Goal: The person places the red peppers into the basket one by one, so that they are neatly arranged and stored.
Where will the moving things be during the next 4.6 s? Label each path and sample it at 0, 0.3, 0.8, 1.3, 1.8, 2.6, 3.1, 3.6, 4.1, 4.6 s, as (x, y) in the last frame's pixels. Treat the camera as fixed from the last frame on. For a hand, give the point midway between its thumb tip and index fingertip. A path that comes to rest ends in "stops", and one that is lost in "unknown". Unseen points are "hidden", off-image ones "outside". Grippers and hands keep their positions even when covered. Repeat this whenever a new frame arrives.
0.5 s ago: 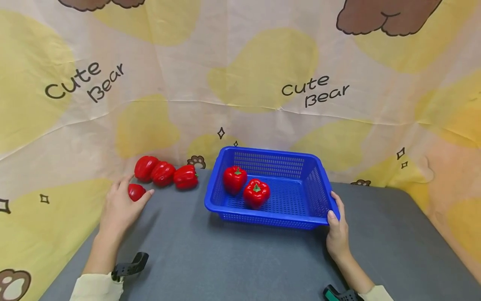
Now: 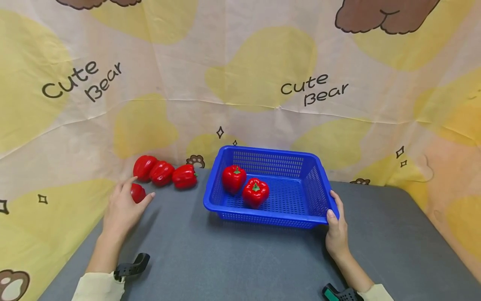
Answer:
red bell pepper: (133, 195) (134, 195) (135, 197) (138, 198) (139, 199) (140, 199) (144, 200) (150, 201) (157, 202) (166, 203)
left hand: (140, 187) (141, 190) (138, 194) (139, 193) (140, 192) (143, 195) (146, 194) (151, 195) (159, 196) (168, 198)

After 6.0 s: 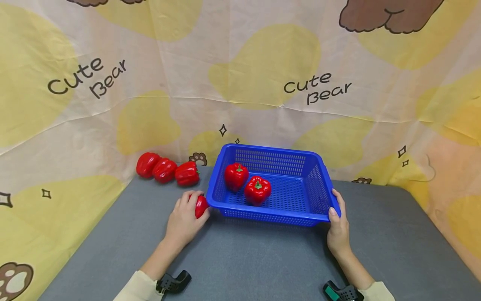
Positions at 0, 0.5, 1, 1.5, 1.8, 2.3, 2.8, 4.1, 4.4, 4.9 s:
red bell pepper: (196, 207) (197, 207) (201, 210) (199, 222) (201, 212) (222, 172) (230, 167) (235, 183) (234, 183) (234, 187)
red bell pepper: (236, 176) (236, 176) (236, 176) (236, 176) (236, 176) (236, 176) (236, 176) (241, 172) (251, 172) (246, 172)
left hand: (203, 202) (202, 204) (206, 203) (204, 215) (205, 204) (222, 164) (233, 162) (231, 181) stops

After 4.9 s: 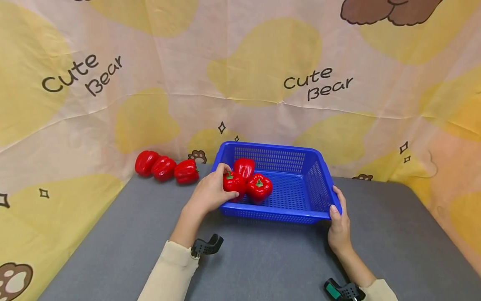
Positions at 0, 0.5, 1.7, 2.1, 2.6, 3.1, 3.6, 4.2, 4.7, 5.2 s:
left hand: (231, 183) (232, 183) (234, 182) (226, 171) (200, 167) (195, 172) (191, 173) (193, 174) (190, 172) (194, 173)

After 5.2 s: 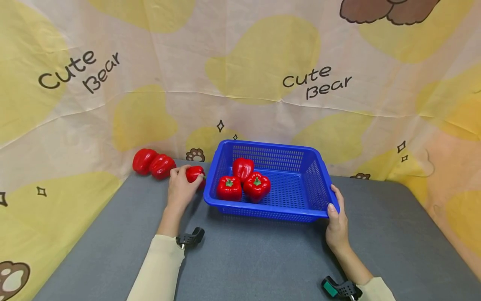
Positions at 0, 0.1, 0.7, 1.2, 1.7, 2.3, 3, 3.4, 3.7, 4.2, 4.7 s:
left hand: (192, 171) (192, 172) (194, 171) (198, 171) (196, 173) (202, 174) stops

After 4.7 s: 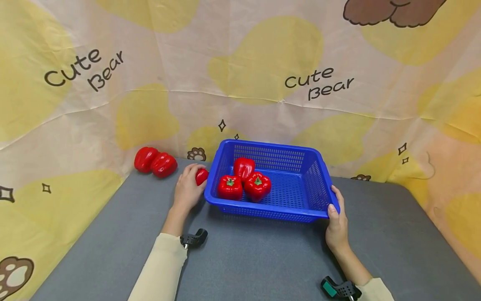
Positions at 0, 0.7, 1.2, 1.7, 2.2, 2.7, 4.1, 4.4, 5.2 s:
red bell pepper: (198, 177) (197, 177) (196, 175) (197, 172) (198, 165) (201, 162) (227, 168) (235, 172) (248, 181)
left hand: (202, 174) (200, 174) (200, 173) (200, 166) (200, 157) (203, 153) (229, 160) (236, 165) (250, 174)

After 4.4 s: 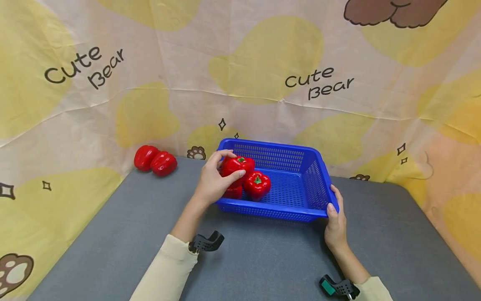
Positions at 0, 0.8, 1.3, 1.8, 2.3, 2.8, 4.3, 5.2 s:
red bell pepper: (235, 171) (248, 180) (250, 183) (253, 184) (256, 185) (250, 185) (250, 185) (263, 179)
red bell pepper: (258, 185) (258, 185) (258, 185) (258, 185) (258, 185) (258, 185) (268, 180) (287, 169)
left hand: (236, 164) (250, 173) (253, 176) (255, 179) (258, 180) (251, 179) (250, 181) (263, 177)

